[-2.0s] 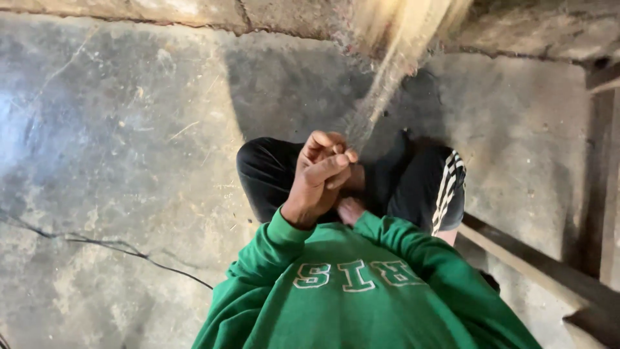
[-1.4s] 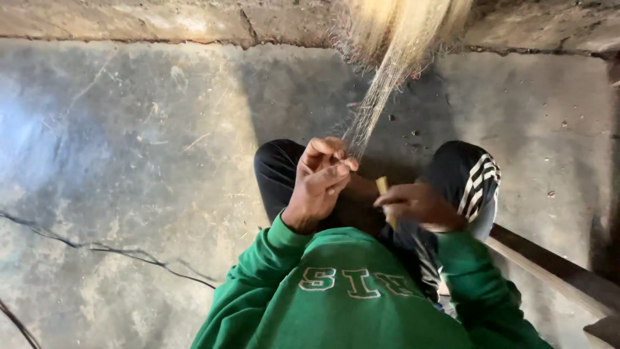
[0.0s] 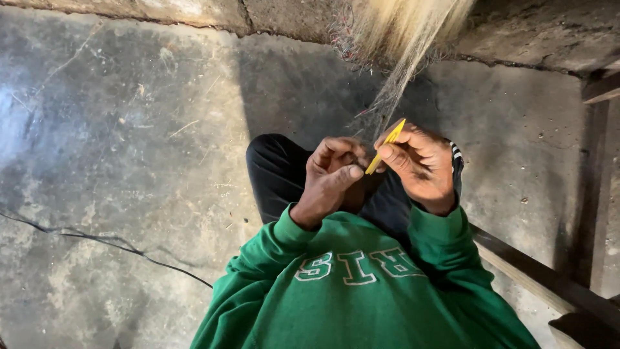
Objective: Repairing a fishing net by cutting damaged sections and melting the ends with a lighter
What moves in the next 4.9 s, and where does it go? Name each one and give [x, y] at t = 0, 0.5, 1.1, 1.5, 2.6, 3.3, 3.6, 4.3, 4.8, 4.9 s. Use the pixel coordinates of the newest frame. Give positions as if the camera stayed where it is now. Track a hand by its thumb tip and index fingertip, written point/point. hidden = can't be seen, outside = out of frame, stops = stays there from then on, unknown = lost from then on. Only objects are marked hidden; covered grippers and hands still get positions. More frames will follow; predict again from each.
pale nylon fishing net: [407, 64] [401, 66] [400, 67] [400, 66] [396, 72] stops
yellow netting needle: [385, 147] [386, 154] [431, 138] [417, 145] [377, 165] [443, 167] [463, 171] [508, 174] [520, 174] [520, 174]
left hand: [362, 171]/[350, 150] [357, 157]/[343, 155] [349, 152]/[335, 156] [350, 163]/[334, 148] [355, 166]/[332, 150] [354, 162]/[331, 150] [355, 160]/[329, 155] stops
right hand: [379, 145]/[378, 149] [378, 151]/[380, 156] [425, 143]/[427, 147] [602, 146]/[588, 143] [367, 164]/[369, 167] [428, 173]/[423, 168] [456, 175]/[452, 170] [514, 178]/[507, 175] [529, 177]/[522, 171] [529, 176]/[522, 171]

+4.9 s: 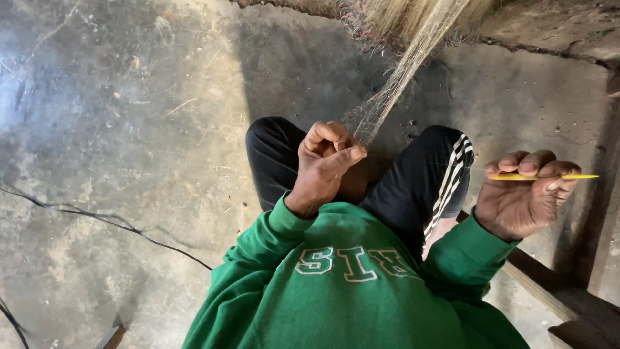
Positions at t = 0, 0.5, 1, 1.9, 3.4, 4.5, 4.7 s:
yellow netting needle: [542, 177] [546, 176] [550, 175] [399, 164] [422, 211] [408, 170] [422, 175]
left hand: [360, 153]/[334, 149] [359, 153]/[333, 151] [359, 151]/[335, 150] [363, 158]/[341, 155] [370, 153]/[348, 154] [361, 153]/[338, 144] [365, 152]/[339, 146]
right hand: [553, 181]/[545, 174] [558, 180]/[550, 173] [562, 178]/[555, 172] [391, 169]/[391, 155] [411, 215]/[412, 209] [408, 174]/[397, 153] [431, 189]/[417, 179]

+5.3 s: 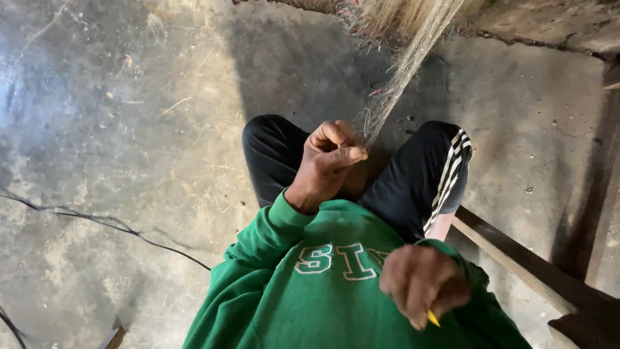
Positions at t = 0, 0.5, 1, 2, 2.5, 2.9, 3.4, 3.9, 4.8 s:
pale nylon fishing net: [413, 60] [410, 59] [409, 59] [410, 58] [404, 57] [404, 58] [400, 59] [414, 58] [413, 59]
yellow netting needle: [430, 314] [377, 165] [371, 153] [428, 171] [378, 151] [371, 210] [443, 163] [339, 216] [362, 163]
left hand: [360, 155]/[335, 154] [358, 157]/[330, 156] [361, 155]/[334, 156] [363, 149]/[333, 154] [351, 148]/[320, 149] [353, 148]/[324, 151] [352, 149]/[320, 155] [360, 174]/[338, 161] [345, 166]/[332, 166]
right hand: [432, 311]/[416, 323] [384, 161]/[385, 164] [380, 146]/[378, 151] [433, 167]/[416, 152] [381, 146]/[383, 144] [369, 212]/[364, 199] [430, 179]/[431, 165] [322, 243]/[316, 199] [374, 152]/[368, 163]

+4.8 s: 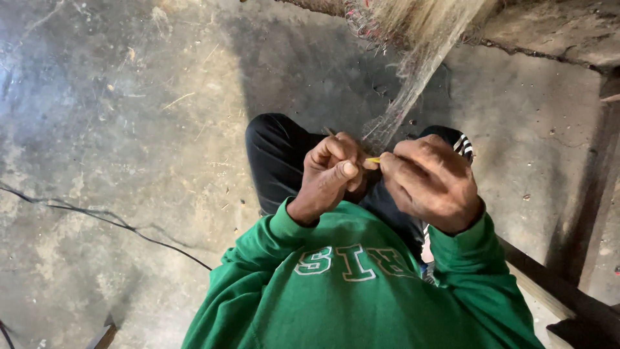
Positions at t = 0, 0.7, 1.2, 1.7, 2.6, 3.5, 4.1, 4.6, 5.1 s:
pale nylon fishing net: [426, 60] [429, 58] [441, 59] [436, 62] [439, 57] [435, 58] [422, 58] [425, 58] [408, 59]
yellow netting needle: [376, 160] [361, 168] [370, 189] hidden hidden [446, 261] [465, 185] [388, 214] [365, 208]
left hand: [354, 165]/[341, 164] [356, 148]/[366, 156] [368, 155]/[380, 164] [367, 142]/[373, 151] [374, 135]/[376, 133] [378, 125]/[380, 138] [333, 125]/[347, 130] [326, 130]/[340, 139] [316, 125]/[329, 136]
right hand: [390, 149]/[381, 160] [372, 160]/[362, 156] [344, 204]/[342, 213] [312, 271]/[302, 268] [403, 273]/[381, 285] [449, 269]/[435, 274] [438, 185]/[433, 169] [362, 218]/[355, 198] [341, 213]/[333, 188]

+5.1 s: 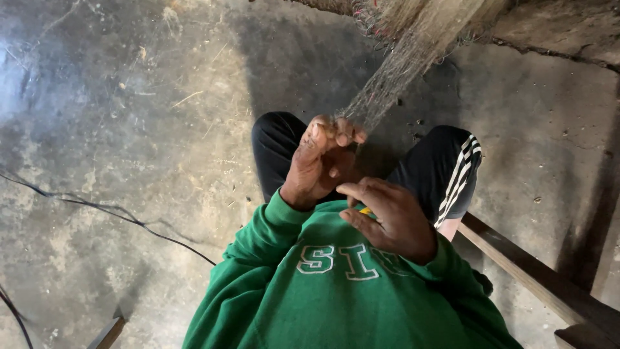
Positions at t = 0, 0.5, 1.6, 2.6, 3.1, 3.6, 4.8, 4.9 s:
pale nylon fishing net: [412, 60] [415, 60] [428, 60] stops
yellow netting needle: [366, 209] [354, 205] [368, 219] [431, 188] [381, 152] [376, 156] [360, 245] [385, 189]
left hand: [318, 125]/[331, 137] [323, 129]/[333, 139] [364, 175]/[360, 147] [360, 168]/[348, 161] [366, 174]/[350, 173] [366, 174]/[351, 169] [338, 139]/[354, 144] [343, 141]/[354, 154]
right hand: [342, 213]/[335, 189] [333, 208]/[330, 189] [343, 222]/[340, 203] [420, 194]/[405, 163] [390, 142]/[390, 152] [391, 145]/[388, 160] [361, 230]/[368, 244] [381, 188]/[399, 206]

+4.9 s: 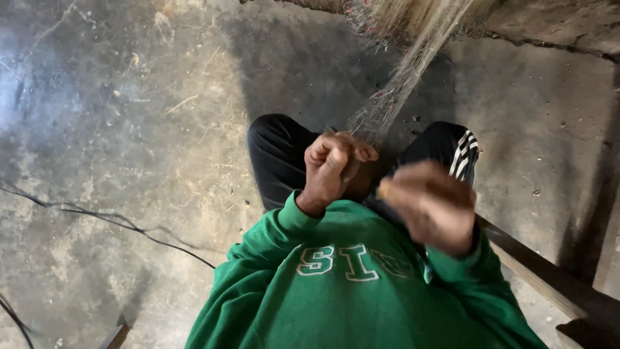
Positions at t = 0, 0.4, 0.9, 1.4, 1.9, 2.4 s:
pale nylon fishing net: [418, 58] [422, 60] [429, 57] [431, 58] [431, 62] [431, 64]
yellow netting needle: [383, 192] [379, 157] [363, 171] [327, 188] hidden hidden
left hand: [338, 143]/[350, 156] [364, 157]/[360, 164] [366, 152]/[374, 157] [348, 149]/[365, 149] [335, 140]/[367, 146] [360, 150]/[365, 142]
right hand: [378, 191]/[397, 209] [384, 150]/[383, 155] [369, 161]/[366, 169] [336, 196]/[333, 181] [297, 246]/[296, 234] [288, 247]/[288, 242]

